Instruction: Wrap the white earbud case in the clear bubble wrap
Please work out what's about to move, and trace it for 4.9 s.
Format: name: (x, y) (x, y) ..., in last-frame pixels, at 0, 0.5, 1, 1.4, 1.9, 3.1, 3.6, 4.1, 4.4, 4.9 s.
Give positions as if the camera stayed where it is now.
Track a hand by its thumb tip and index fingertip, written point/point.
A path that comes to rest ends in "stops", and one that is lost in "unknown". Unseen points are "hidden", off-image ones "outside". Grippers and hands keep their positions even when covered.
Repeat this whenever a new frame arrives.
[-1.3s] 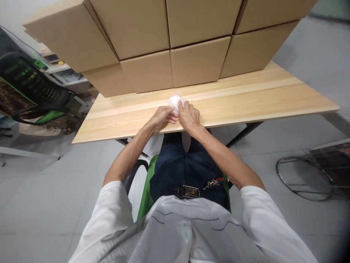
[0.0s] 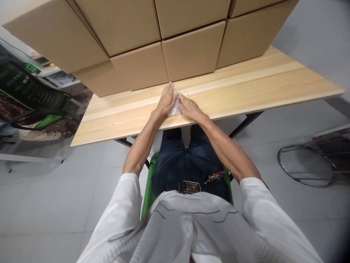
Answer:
white earbud case in clear bubble wrap: (174, 107) (180, 107) (174, 102) (170, 97) (171, 98) (169, 104) stops
left hand: (179, 92)/(177, 84) (184, 91)/(178, 84) (183, 97)/(182, 87) (184, 100)/(182, 91) (189, 109)/(190, 107) (126, 100)/(143, 117) (132, 105)/(145, 119) (133, 101)/(145, 118) (133, 100)/(145, 118) (130, 99)/(144, 117)
right hand: (181, 104)/(175, 99) (182, 104)/(176, 100) (184, 108)/(180, 101) (188, 109)/(183, 105) (191, 106)/(186, 105) (198, 104)/(193, 106) (198, 106)/(195, 109) (198, 106)/(196, 112) (196, 107)/(194, 112) (197, 105)/(194, 109)

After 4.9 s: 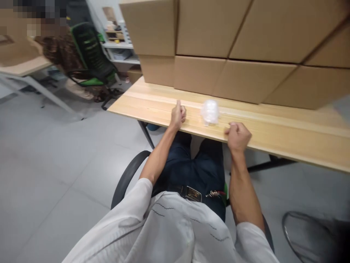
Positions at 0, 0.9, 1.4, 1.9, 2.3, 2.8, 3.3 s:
white earbud case in clear bubble wrap: (210, 112) (209, 110) (207, 113) (207, 114) (206, 117) (238, 117) (224, 120)
left hand: (177, 92)/(179, 113) (181, 90)/(182, 112) (184, 92)/(184, 112) (193, 94)/(187, 115) stops
right hand: (233, 125)/(228, 127) (205, 106)/(207, 96) (201, 107)/(202, 102) (207, 110)/(205, 102) (204, 113)/(202, 104) (235, 110)/(235, 105) (218, 116)/(219, 107)

